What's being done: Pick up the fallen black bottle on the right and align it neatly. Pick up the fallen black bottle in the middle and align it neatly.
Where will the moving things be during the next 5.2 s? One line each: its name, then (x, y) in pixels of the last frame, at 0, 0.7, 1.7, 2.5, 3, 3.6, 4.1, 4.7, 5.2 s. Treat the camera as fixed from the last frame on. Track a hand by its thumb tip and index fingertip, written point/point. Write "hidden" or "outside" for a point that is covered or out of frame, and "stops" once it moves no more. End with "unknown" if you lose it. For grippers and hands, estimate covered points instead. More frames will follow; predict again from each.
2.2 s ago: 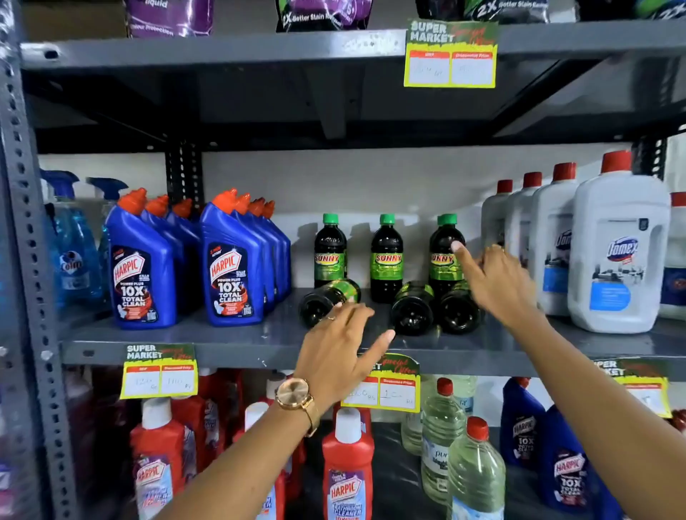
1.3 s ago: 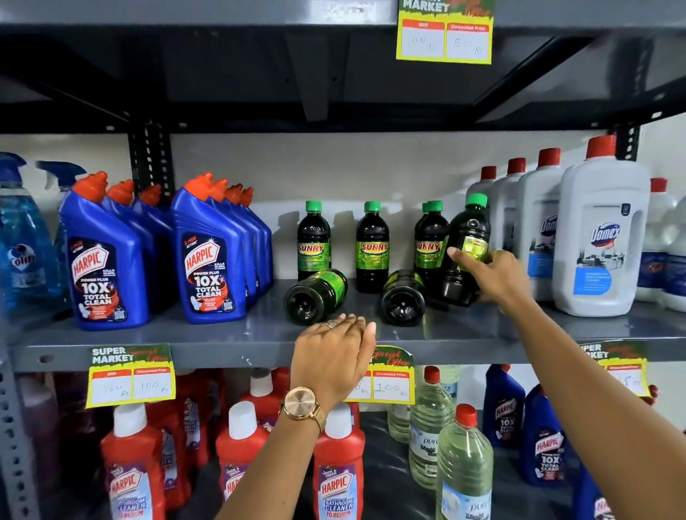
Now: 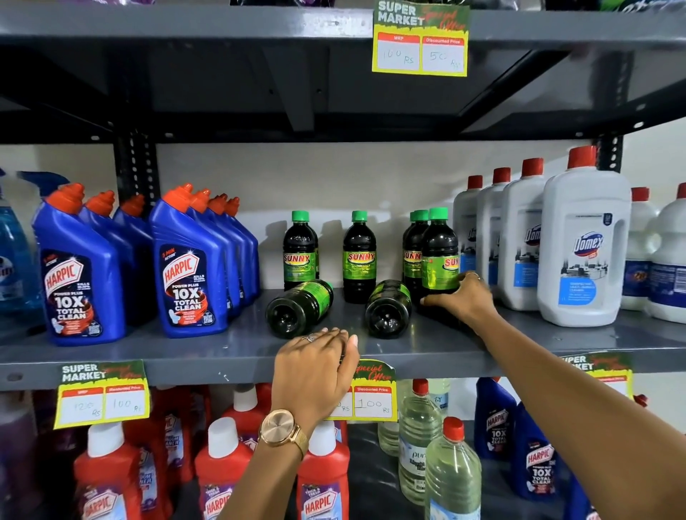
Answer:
black Sunny bottle with green cap: (389, 308) (389, 308) (381, 309) (371, 263) (367, 264) (362, 264) stops
left hand: (351, 338)/(345, 349) (351, 338)/(345, 352) (250, 334)/(246, 354) (248, 334)/(249, 349) (247, 334)/(246, 352) (248, 333)/(245, 357) (247, 334)/(248, 352) (247, 335)/(246, 357) (247, 333)/(244, 356)
right hand: (422, 299)/(456, 285) (425, 300)/(442, 286) (369, 282)/(386, 303) (359, 292)/(378, 285) (349, 297)/(379, 279) (344, 299)/(374, 286) (351, 303)/(379, 291) (349, 253)/(391, 250) (274, 293)/(302, 318)

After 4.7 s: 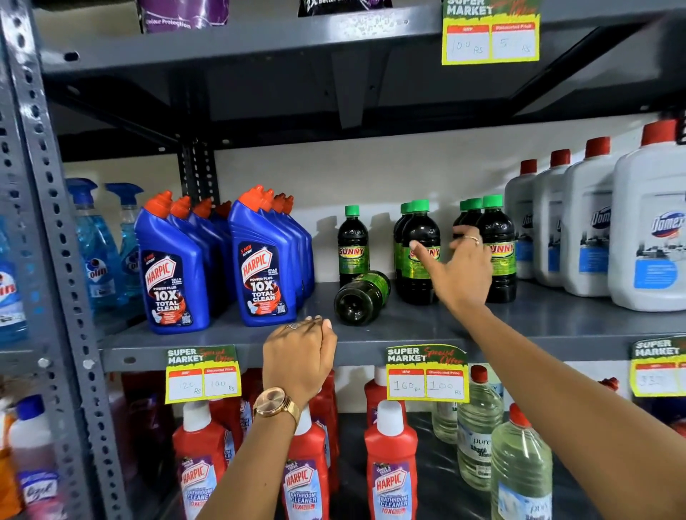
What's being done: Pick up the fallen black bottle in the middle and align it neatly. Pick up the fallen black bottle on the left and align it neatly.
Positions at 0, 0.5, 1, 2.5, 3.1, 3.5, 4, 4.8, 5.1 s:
black Sunny bottle with green cap: (362, 297) (361, 300) (341, 259) (353, 256) stops
left hand: (323, 322)/(321, 343) (323, 320)/(319, 342) (321, 323)/(319, 344) (323, 322)/(322, 343) (327, 321)/(320, 344) (373, 298)/(339, 276) (373, 300)/(340, 286) (373, 302)/(340, 287) (377, 306)/(327, 275)
right hand: (411, 244)/(451, 239) (339, 284)/(367, 307) (320, 283)/(357, 267) (337, 297)/(368, 278) (339, 295)/(362, 290) (407, 302)/(444, 283) (407, 296)/(433, 286) (405, 302)/(433, 287) (406, 306)/(425, 290)

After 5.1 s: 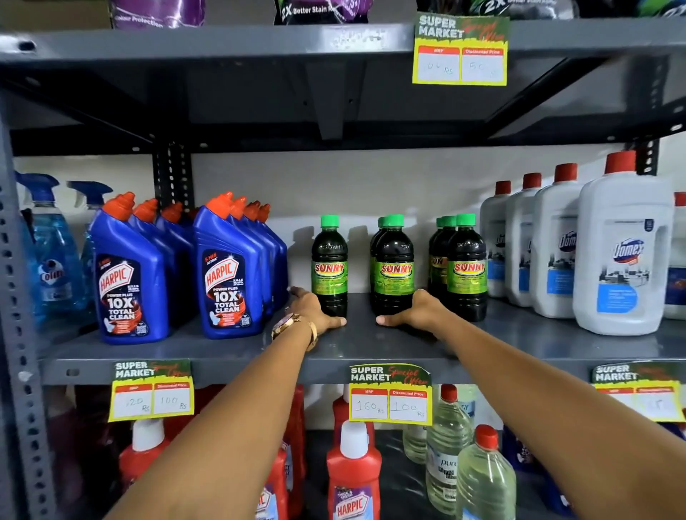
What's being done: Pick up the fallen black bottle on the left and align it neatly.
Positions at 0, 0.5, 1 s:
left hand: (347, 321)/(298, 287) (417, 323)/(375, 294) (414, 312)/(384, 308)
right hand: (376, 322)/(397, 305) (453, 314)/(485, 300) (447, 311)/(471, 301)

